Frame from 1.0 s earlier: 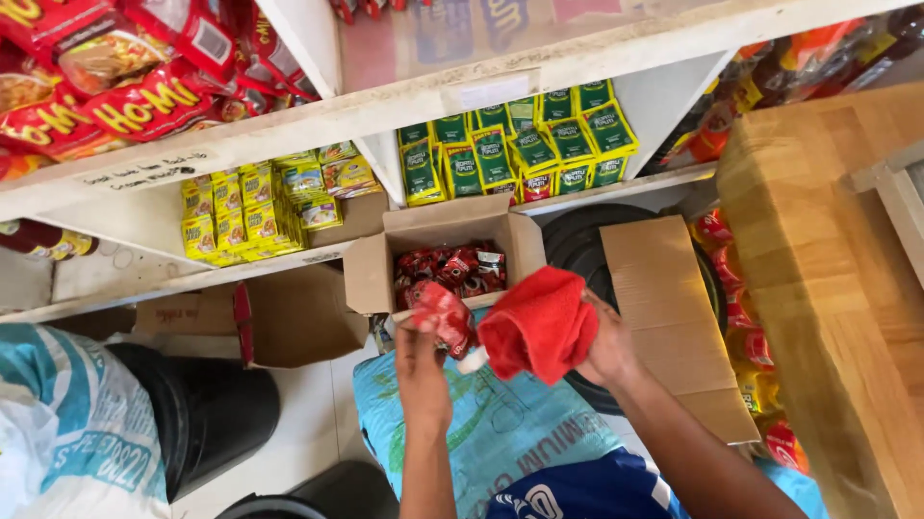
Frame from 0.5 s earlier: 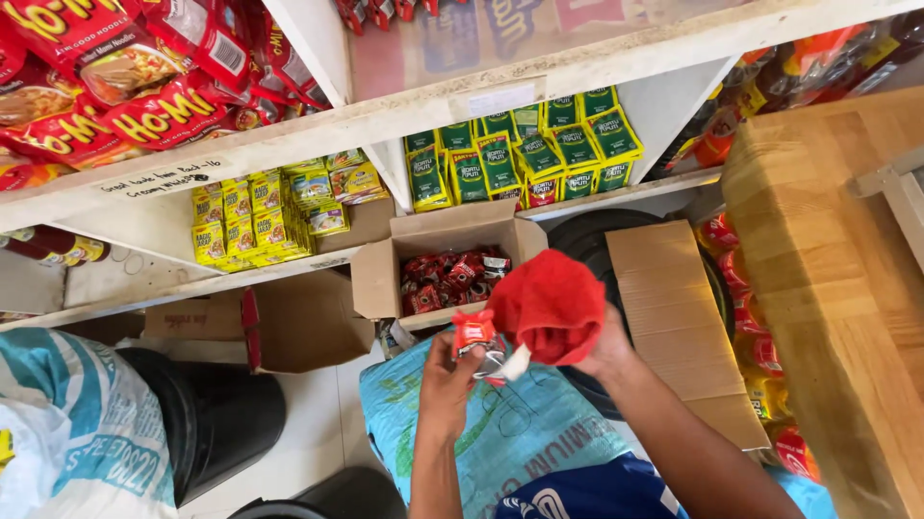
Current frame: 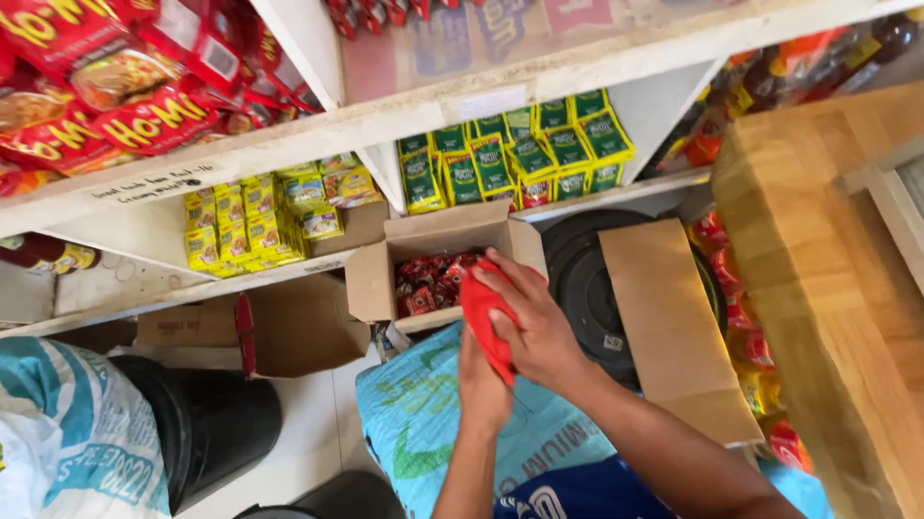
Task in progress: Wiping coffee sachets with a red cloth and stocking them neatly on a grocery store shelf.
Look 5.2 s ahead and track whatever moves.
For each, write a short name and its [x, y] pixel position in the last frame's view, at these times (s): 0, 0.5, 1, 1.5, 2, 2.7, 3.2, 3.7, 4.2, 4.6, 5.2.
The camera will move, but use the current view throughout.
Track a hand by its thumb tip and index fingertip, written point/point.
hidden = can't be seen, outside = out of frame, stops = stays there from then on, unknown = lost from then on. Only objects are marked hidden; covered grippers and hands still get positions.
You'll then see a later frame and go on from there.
red cloth: [487, 317] [535, 294] [523, 337] [631, 288] [700, 295] stops
red coffee sachet: [486, 335] [499, 328] [449, 332] [488, 327] [526, 292] [565, 265] [612, 167] outside outside outside outside
left hand: [480, 334]/[483, 305] [471, 331]/[488, 307] [426, 324]/[448, 309] [465, 316]/[470, 312] [494, 263]/[498, 258] [530, 235]/[540, 253] [561, 139]/[560, 138] [560, 18]/[547, 17] [563, 34]/[545, 38] stops
right hand: [493, 320]/[474, 275] [523, 286]/[512, 255] [514, 377]/[496, 362] [570, 314]/[579, 285] [566, 299]/[567, 284] [611, 269]/[615, 273] [661, 185]/[662, 194] outside outside outside outside

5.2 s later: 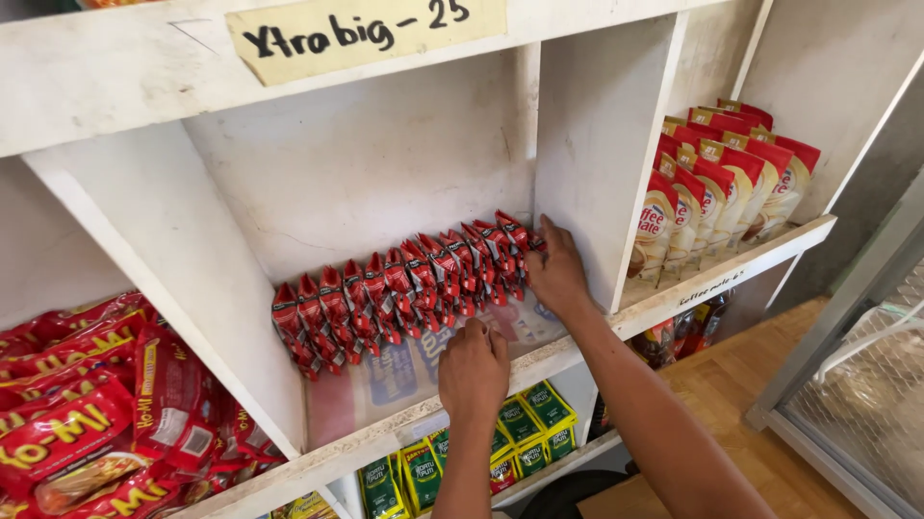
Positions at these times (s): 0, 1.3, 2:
left hand: [492, 335]/[482, 339] outside outside
right hand: [535, 256]/[543, 218] outside outside

